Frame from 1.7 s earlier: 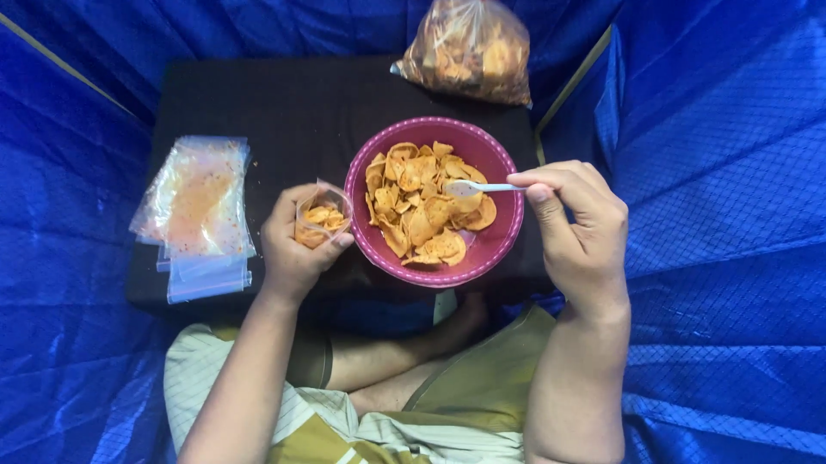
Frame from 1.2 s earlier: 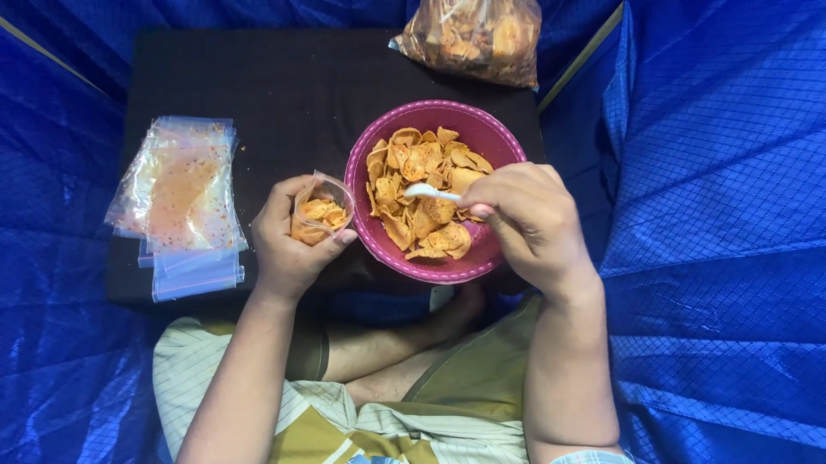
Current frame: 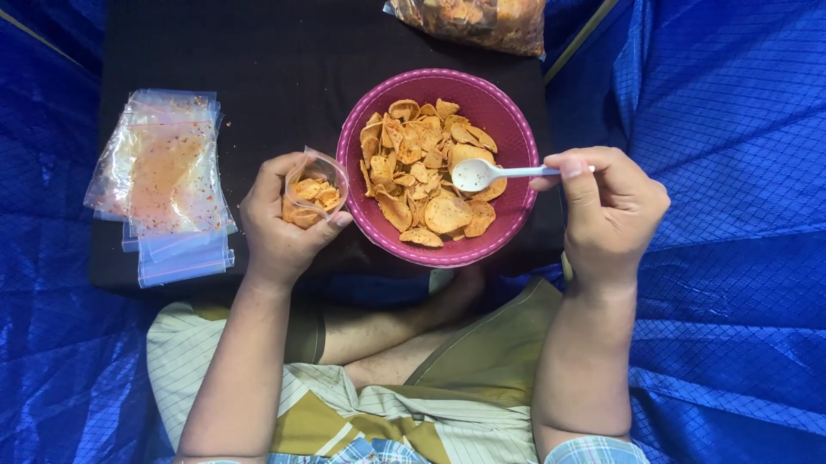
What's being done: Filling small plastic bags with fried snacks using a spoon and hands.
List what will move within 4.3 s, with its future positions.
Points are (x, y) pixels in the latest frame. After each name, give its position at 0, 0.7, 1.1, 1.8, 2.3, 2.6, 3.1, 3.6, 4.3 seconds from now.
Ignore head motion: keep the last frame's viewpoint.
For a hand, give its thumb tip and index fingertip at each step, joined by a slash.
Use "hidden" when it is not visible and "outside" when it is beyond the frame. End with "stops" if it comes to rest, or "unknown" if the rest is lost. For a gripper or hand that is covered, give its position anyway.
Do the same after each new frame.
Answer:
white plastic spoon: (510, 173) (461, 191) (453, 179) (428, 189) (418, 181) (426, 175) (434, 174) (416, 172) (414, 185)
left hand: (353, 213)/(309, 160) (354, 216)/(309, 161) (354, 217)/(309, 162) (353, 218)/(308, 163) (354, 220)/(309, 165) (354, 224)/(308, 166) (358, 240)/(312, 169) stops
right hand: (567, 152)/(546, 164) (486, 193)/(484, 203) (483, 191)/(478, 195) (447, 204)/(438, 196) (446, 198)/(438, 188) (468, 187)/(458, 180) (484, 187)/(480, 181) (466, 206)/(458, 209) (444, 181)/(437, 196)

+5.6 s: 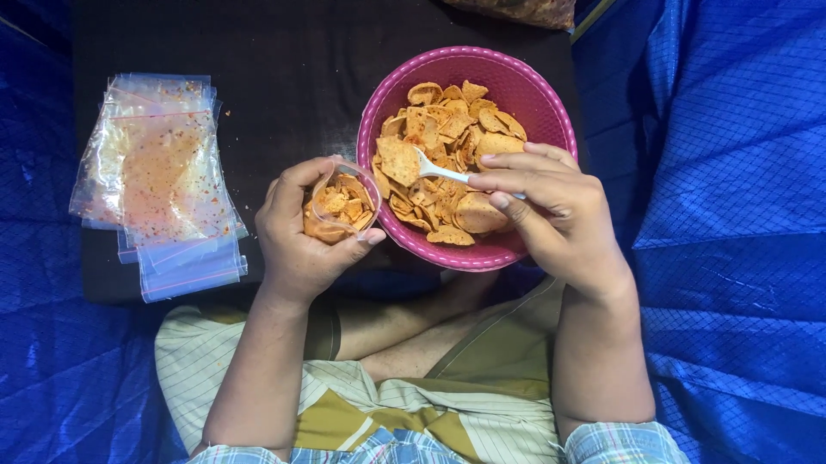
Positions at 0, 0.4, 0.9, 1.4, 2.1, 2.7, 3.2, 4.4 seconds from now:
white plastic spoon: (447, 173) (465, 161) (535, 150) (545, 140) (542, 139) (546, 138) (433, 206) (443, 196)
left hand: (383, 236)/(332, 167) (381, 235)/(333, 167) (383, 238)/(334, 166) (381, 236)/(335, 168) (385, 235)/(337, 166) (385, 235)/(338, 167) (401, 245)/(343, 169) (385, 221)/(337, 157)
right hand: (492, 192)/(475, 181) (519, 181)/(500, 169) (612, 162)/(583, 153) (640, 152)/(606, 146) (634, 166)/(603, 155) (629, 173)/(597, 157) (484, 264)/(472, 256) (466, 208)/(451, 208)

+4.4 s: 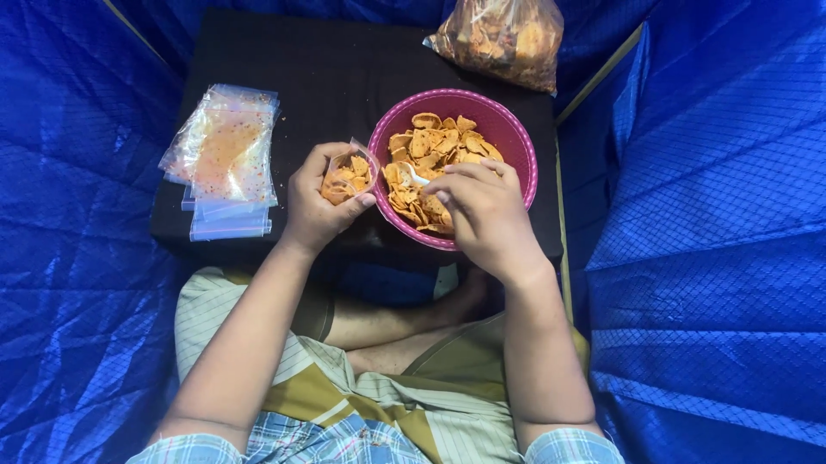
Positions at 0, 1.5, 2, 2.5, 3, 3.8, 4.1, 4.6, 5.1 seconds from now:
white plastic spoon: (423, 182) (457, 165) (472, 167) (490, 150) (502, 185) (423, 191) (430, 173) (431, 171) (469, 177)
left hand: (380, 199)/(354, 149) (367, 192)/(352, 153) (365, 187)/(350, 153) (366, 186)/(350, 149) (373, 195)/(351, 152) (384, 203)/(352, 152) stops
right hand: (439, 193)/(429, 193) (502, 182)/(483, 166) (524, 183)/(506, 164) (531, 182)/(516, 157) (568, 157)/(532, 173) (433, 218)/(425, 211) (449, 198)/(437, 196) (476, 194)/(453, 194) (510, 181)/(496, 181)

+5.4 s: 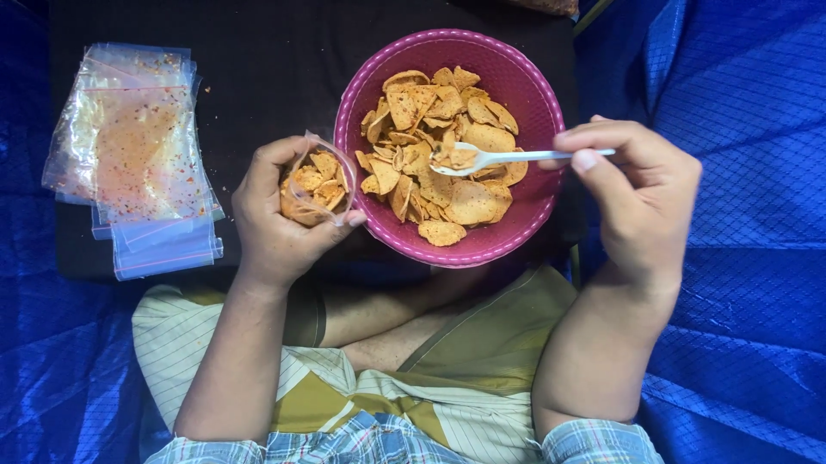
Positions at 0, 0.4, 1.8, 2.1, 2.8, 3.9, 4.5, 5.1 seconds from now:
white plastic spoon: (510, 157) (447, 186) (506, 168) (499, 178) (505, 184) (520, 179) stops
small zip bag of chips: (315, 183) (322, 191) (297, 180) (313, 207) (296, 218) (430, 312) (454, 336) (407, 283)
left hand: (364, 217)/(309, 145) (374, 235)/(316, 152) (339, 201)/(291, 139) (262, 229)/(308, 149) (248, 168)/(280, 174) (361, 278)/(376, 233) (481, 356)/(470, 256) (435, 324)/(407, 237)
right hand: (575, 148)/(561, 141) (527, 212)/(512, 196) (564, 184)/(552, 174) (557, 206)/(541, 195) (543, 220)/(542, 190) (469, 312)/(478, 313) (509, 293)/(513, 306) (475, 308)/(458, 264)

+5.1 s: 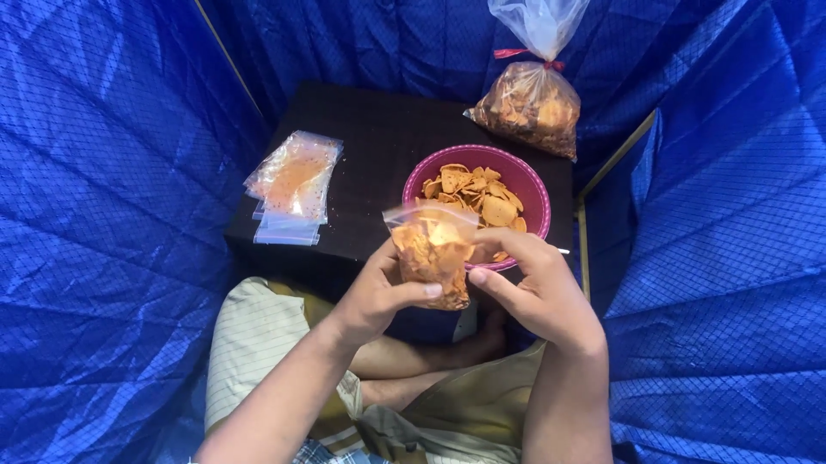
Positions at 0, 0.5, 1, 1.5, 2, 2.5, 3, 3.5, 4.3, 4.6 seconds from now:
small zip bag of chips: (432, 255) (438, 272) (442, 285) (455, 302) (465, 300) (409, 332) (375, 407) outside outside outside
left hand: (445, 295)/(439, 237) (464, 305)/(462, 265) (463, 291)/(454, 277) (458, 268)/(455, 272) (431, 289)/(423, 270) (389, 313)/(389, 312) (367, 388)/(364, 390) (323, 428)/(328, 440) outside (276, 463)/(271, 463)
right hand: (471, 269)/(466, 245) (485, 273)/(482, 248) (474, 261)/(470, 256) (476, 261)/(473, 270) (479, 257)/(474, 268) (450, 294)/(444, 301) (410, 386)/(412, 377) (385, 448)/(394, 449) outside outside

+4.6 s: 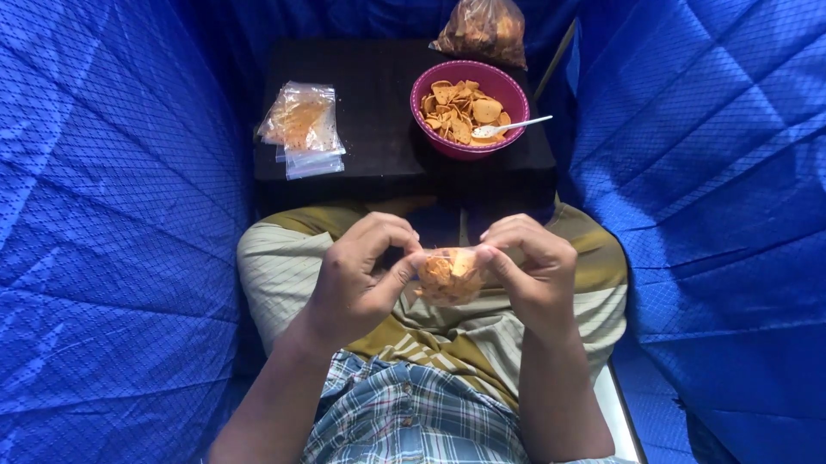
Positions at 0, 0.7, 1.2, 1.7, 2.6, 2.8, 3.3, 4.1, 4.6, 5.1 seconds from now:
small zip bag of chips: (449, 275) (447, 271) (461, 278) (484, 288) (493, 289) (489, 289) (494, 293) (463, 288) (470, 314) (474, 286)
left hand: (423, 253)/(417, 257) (427, 248)/(450, 237) (444, 248)/(470, 239) (473, 251)/(501, 249) (486, 255)/(510, 253) (481, 252)/(506, 250) (487, 258)/(511, 260) (450, 247)/(477, 251) (461, 269)/(486, 275) (459, 242)/(458, 243)
right hand: (477, 244)/(480, 258) (475, 233)/(476, 252) (491, 244)/(489, 259) (518, 260)/(514, 275) (526, 264)/(520, 277) (522, 261)/(518, 270) (527, 258)/(521, 268) (495, 256)/(494, 267) (507, 282)/(504, 294) (510, 246)/(511, 256)

